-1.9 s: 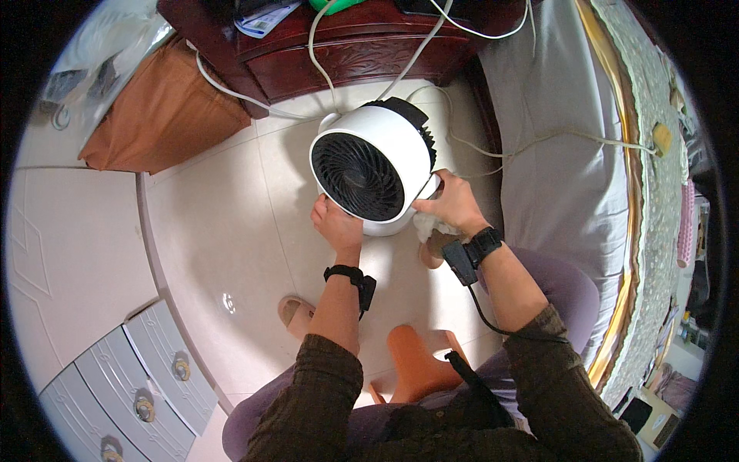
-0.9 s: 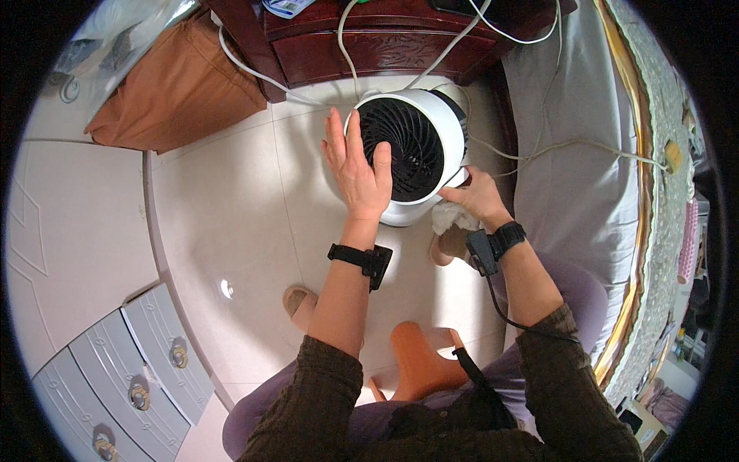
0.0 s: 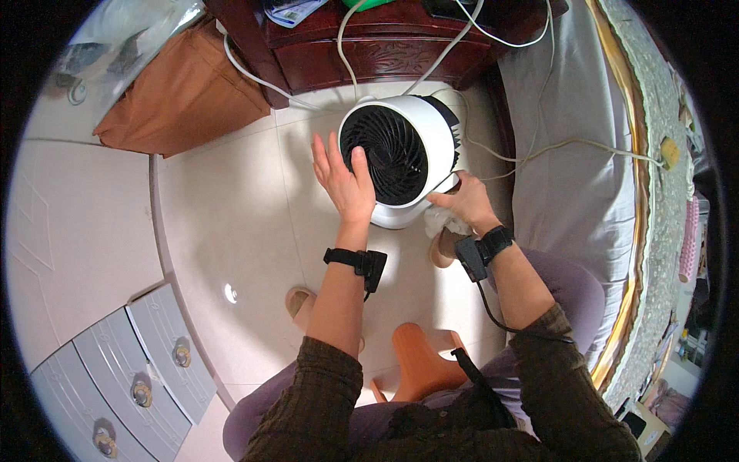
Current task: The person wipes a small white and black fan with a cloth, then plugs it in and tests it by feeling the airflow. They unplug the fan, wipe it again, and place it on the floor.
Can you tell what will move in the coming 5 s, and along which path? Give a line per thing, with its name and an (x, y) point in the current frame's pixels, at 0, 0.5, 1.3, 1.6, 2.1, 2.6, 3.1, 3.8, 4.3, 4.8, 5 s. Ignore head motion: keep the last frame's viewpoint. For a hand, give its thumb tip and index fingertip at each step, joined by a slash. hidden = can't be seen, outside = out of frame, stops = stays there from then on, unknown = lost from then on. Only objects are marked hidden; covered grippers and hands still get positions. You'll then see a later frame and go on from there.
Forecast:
white wiping cloth: (443, 221) (447, 221) (360, 183) (345, 146) (365, 172) (410, 164) (371, 124) (391, 202) (344, 189) hidden hidden
left hand: (355, 152)/(330, 138) (450, 220)/(442, 214) (360, 189)/(355, 179) (360, 162)/(353, 150) (366, 176)/(366, 171) (408, 182)/(412, 175) (375, 138)/(378, 131) (392, 210)/(386, 201) (321, 186)/(323, 185) (359, 198)/(351, 189) (369, 196)/(358, 187)

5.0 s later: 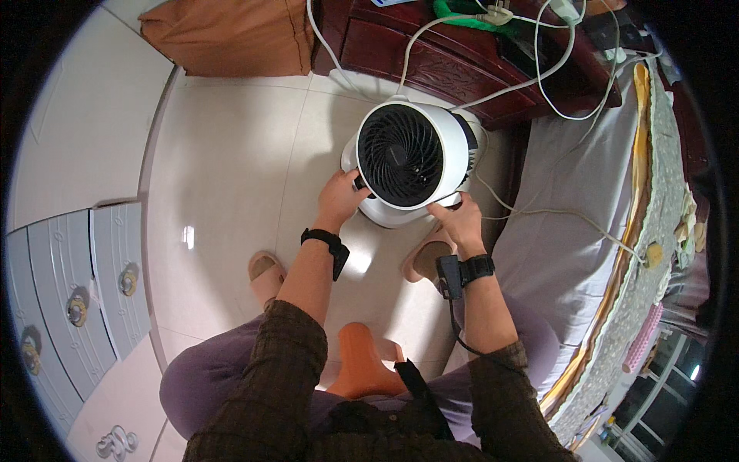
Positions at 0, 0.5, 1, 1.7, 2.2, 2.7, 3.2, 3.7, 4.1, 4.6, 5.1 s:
small white and black fan: (409, 159) (407, 159) (414, 155) (413, 154) (405, 161) (397, 174) stops
white wiping cloth: hidden hidden hidden hidden hidden (348, 192) (346, 184) (354, 190) (361, 179) (442, 193) (486, 181)
left hand: (370, 189)/(362, 178) (370, 185)/(360, 182) (380, 182)/(365, 171) (374, 186)/(362, 176) (363, 181)/(358, 177) (354, 202)/(344, 184) (320, 157)/(320, 158) (326, 159)/(329, 162) (331, 149)/(339, 150) (424, 144)/(434, 150) (309, 167)/(299, 162)
right hand: (429, 204)/(453, 194) (425, 205)/(452, 191) (430, 205)/(453, 193) (431, 203)/(452, 193) (419, 210)/(449, 196) (403, 228)/(437, 211) (434, 220)/(450, 204) (457, 211)/(467, 177) (432, 216)/(445, 173) (429, 228)/(445, 167) (478, 192)/(481, 166)

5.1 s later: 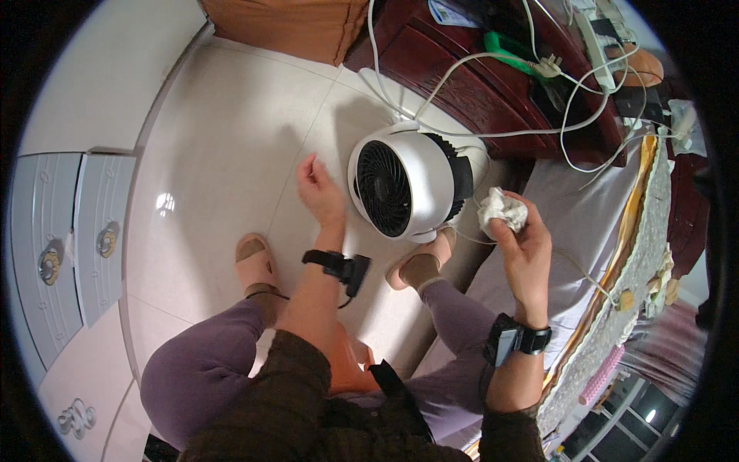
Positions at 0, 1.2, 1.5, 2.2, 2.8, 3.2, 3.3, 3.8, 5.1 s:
white wiping cloth: (502, 211) (513, 231) (512, 230) (503, 226) (503, 223) (503, 224) (503, 224) (494, 226) (547, 316)
left hand: (326, 159)/(316, 152) (369, 193)/(362, 174) (365, 190)/(357, 175) (364, 188)/(355, 173) (366, 190)/(363, 177) (368, 190)/(364, 170) (368, 189)/(362, 167) (346, 177)/(347, 166) unknown
right hand: (494, 220)/(500, 197) (504, 241)/(514, 216) (503, 241)/(513, 217) (495, 235)/(505, 212) (492, 233)/(503, 210) (494, 233)/(504, 211) (494, 233)/(504, 211) (491, 242)/(503, 217) (546, 324)/(551, 303)

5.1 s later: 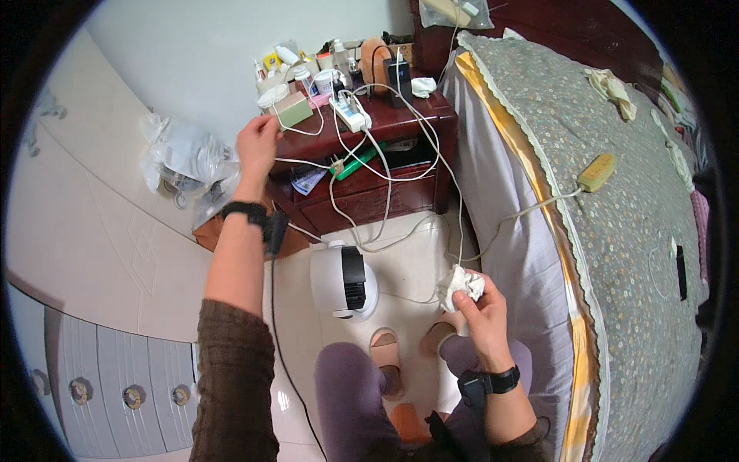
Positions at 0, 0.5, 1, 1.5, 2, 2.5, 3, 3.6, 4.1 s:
white wiping cloth: (461, 286) (490, 283) (499, 290) stops
thin white charging cable: (305, 132) (305, 132) (302, 133) (307, 131) (285, 119) (288, 121) (287, 121) (290, 124) (295, 128)
left hand: (274, 120)/(276, 121) (349, 112)/(343, 108) (351, 110)/(343, 106) (350, 107)/(346, 102) (349, 106)/(341, 108) (350, 107)/(343, 109) (351, 104)/(344, 104) (350, 105)/(342, 108) (357, 111)/(348, 107)
right hand: (458, 294)/(462, 275) (491, 287)/(494, 271) (501, 294)/(501, 279) (500, 296)/(500, 280) (500, 296)/(500, 280) (501, 294)/(501, 279) (502, 295)/(502, 279) (507, 291)/(507, 276) (505, 290)/(505, 277)

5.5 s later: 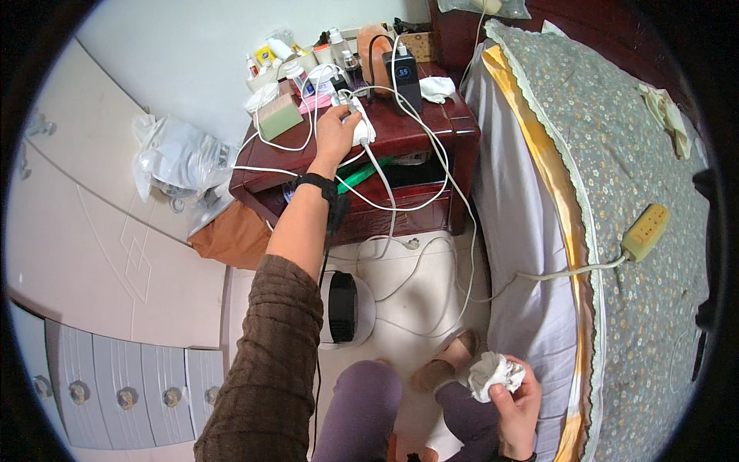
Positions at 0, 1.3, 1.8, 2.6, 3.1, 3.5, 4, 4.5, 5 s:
white wiping cloth: (495, 375) (499, 366) (504, 365) outside outside outside outside outside hidden
thin white charging cable: (289, 148) (237, 163) (108, 246) hidden hidden hidden hidden hidden hidden
left hand: (359, 114)/(352, 111) (271, 128)/(273, 123) (73, 259)/(82, 261) (461, 455)/(484, 439) outside/(492, 456) outside/(501, 458) outside (515, 440)/(510, 439) (494, 459)/(485, 460)
right hand: (492, 385)/(501, 359) (498, 373)/(504, 350) (510, 368)/(507, 347) outside outside outside outside unknown

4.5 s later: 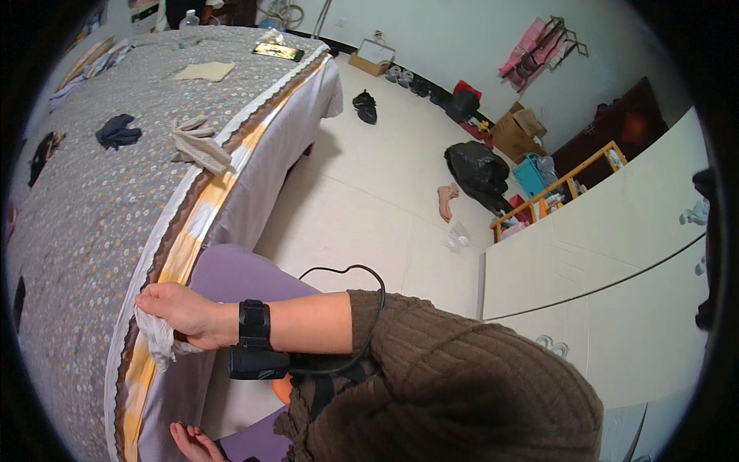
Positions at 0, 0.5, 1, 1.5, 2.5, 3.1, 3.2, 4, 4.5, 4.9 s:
white wiping cloth: (158, 335) (114, 337) (196, 101) outside outside outside outside (367, 6) (288, 46) (282, 67)
left hand: (177, 425)/(181, 426) (193, 428)/(202, 425) (219, 425)/(234, 423) (290, 112)/(291, 133) outside/(534, 8) outside/(491, 5) (473, 2)/(476, 8) (349, 28)/(353, 30) (316, 53)/(316, 58) (290, 69)/(286, 78)
right hand: (138, 302)/(142, 317) (99, 313)/(104, 324) (193, 86)/(189, 104) outside (495, 0)/(489, 1) outside outside (375, 4)/(374, 6) (300, 50)/(294, 50) (292, 55)/(291, 62)

